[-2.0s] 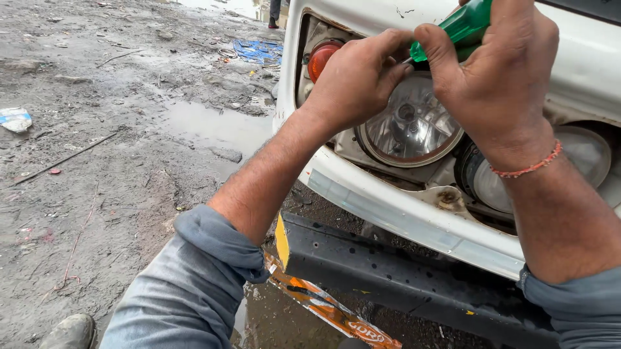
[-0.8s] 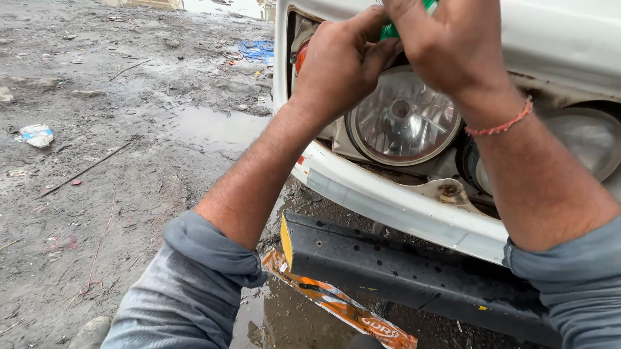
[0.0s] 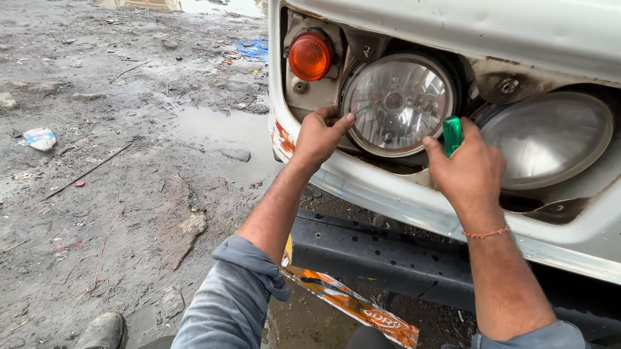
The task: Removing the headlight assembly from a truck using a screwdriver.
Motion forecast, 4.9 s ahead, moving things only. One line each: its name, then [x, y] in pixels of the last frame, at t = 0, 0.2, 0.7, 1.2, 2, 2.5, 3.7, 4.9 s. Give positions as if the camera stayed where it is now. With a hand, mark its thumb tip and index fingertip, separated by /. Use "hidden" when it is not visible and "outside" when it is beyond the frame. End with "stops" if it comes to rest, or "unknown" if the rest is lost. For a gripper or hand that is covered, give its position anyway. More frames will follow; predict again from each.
green-handled screwdriver: [452, 138] [437, 148] [445, 137] [450, 140] [445, 145] [459, 145] [536, 93] [548, 64]
left hand: [353, 117]/[342, 112] [355, 115]/[343, 108] [354, 117]/[345, 107] [354, 120]/[340, 96] [355, 123]/[338, 101] [375, 136]/[344, 126] [408, 168]/[362, 112] [406, 162]/[342, 110]
right hand: [424, 143]/[460, 124] [413, 149]/[454, 126] [409, 145]/[456, 124] [415, 147]/[459, 117] [423, 147]/[455, 117] [445, 143]/[462, 130] [501, 97]/[544, 85] [502, 96]/[543, 76]

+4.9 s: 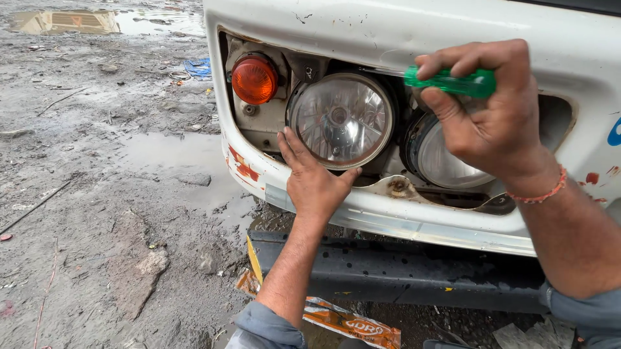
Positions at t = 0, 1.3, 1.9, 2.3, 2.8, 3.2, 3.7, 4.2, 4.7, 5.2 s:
green-handled screwdriver: [448, 80] [395, 162] [410, 180] [415, 185] [355, 245] [364, 214] [346, 225] [403, 202] [404, 156] [409, 182]
round clear headlight assembly: [342, 120] [337, 128] [346, 138] [353, 142] [343, 137] [339, 135] [342, 137] [335, 137] [335, 141] [350, 153]
left hand: [355, 172]/[285, 128] [292, 138]/[285, 128] [300, 148]/[292, 128] [296, 137]/[303, 134] [282, 127]/[294, 139] [279, 126]/[290, 143] [284, 126]/[294, 142] [275, 134]/[286, 144] [279, 138]/[284, 139] [294, 126]/[303, 137]
right hand: [418, 110]/[445, 93] [366, 161]/[396, 139] [378, 177]/[393, 155] [387, 179]/[388, 164] [349, 234]/[349, 210] [353, 220]/[356, 198] [341, 225]/[343, 207] [368, 196]/[385, 165] [376, 164]/[394, 132] [374, 187]/[391, 164]

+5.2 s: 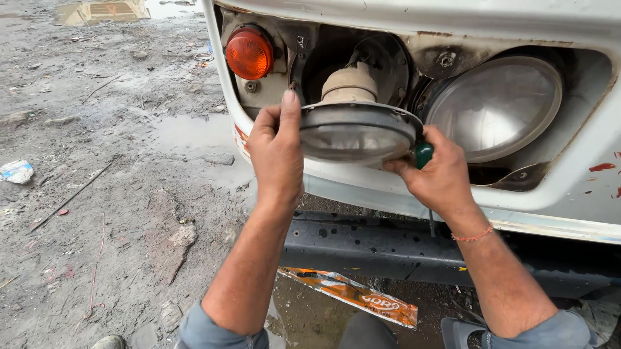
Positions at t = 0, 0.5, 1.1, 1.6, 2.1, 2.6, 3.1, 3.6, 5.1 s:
green-handled screwdriver: [423, 156] [407, 170] [400, 164] [401, 164] [398, 160] [402, 158] [402, 155] stops
round clear headlight assembly: [355, 126] [341, 126] [346, 124] [346, 123] [348, 123] [350, 124] [346, 121] stops
left hand: [291, 98]/[303, 111] [285, 116]/[288, 109] [360, 64]/[344, 77] [361, 61]/[351, 69] [355, 60]/[340, 67] [355, 58]/[345, 64] [351, 65]/[345, 73] [353, 60]/[346, 67] [353, 64]/[349, 69]
right hand: [384, 163]/[403, 137] [366, 171]/[384, 131] [366, 159]/[381, 137] [364, 159]/[378, 136] [367, 157]/[381, 134] [372, 155]/[381, 137] [369, 153]/[380, 136] [368, 152]/[377, 138] [366, 157]/[373, 141]

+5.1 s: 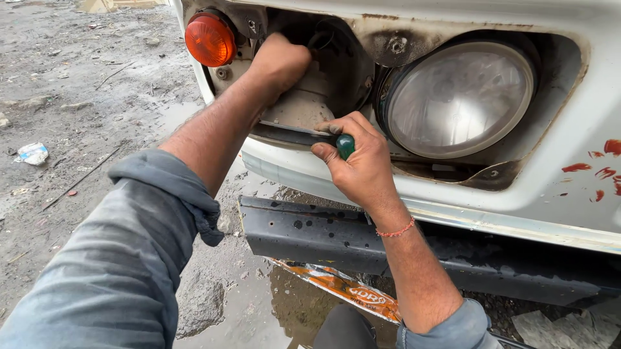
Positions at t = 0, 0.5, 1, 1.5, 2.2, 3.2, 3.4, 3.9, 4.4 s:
green-handled screwdriver: [345, 146] [347, 149] [350, 145] [349, 123] [339, 311] [339, 304] [339, 301] [341, 294] [338, 305]
round clear headlight assembly: [297, 112] [299, 113] [292, 110] [291, 101] [311, 228] [322, 232] [321, 232] [324, 226] [313, 239]
grey wire with small bulb socket: hidden hidden hidden hidden [315, 142] [319, 157] [319, 156] [316, 155] [308, 157]
left hand: [312, 51]/[312, 57] [312, 45]/[297, 53] [300, 34]/[313, 47] [279, 58]/[287, 72] [301, 153]/[308, 163] [319, 174]/[319, 173] [318, 176]/[317, 175] [320, 180]/[314, 181] [310, 169]/[307, 180]
right hand: [310, 149]/[319, 133] [311, 147]/[322, 131] [313, 144]/[322, 131] [311, 129]/[320, 115] [324, 287]/[318, 278] [331, 290]/[324, 279] [332, 289]/[323, 279] [336, 285]/[327, 274] [332, 296]/[321, 285]

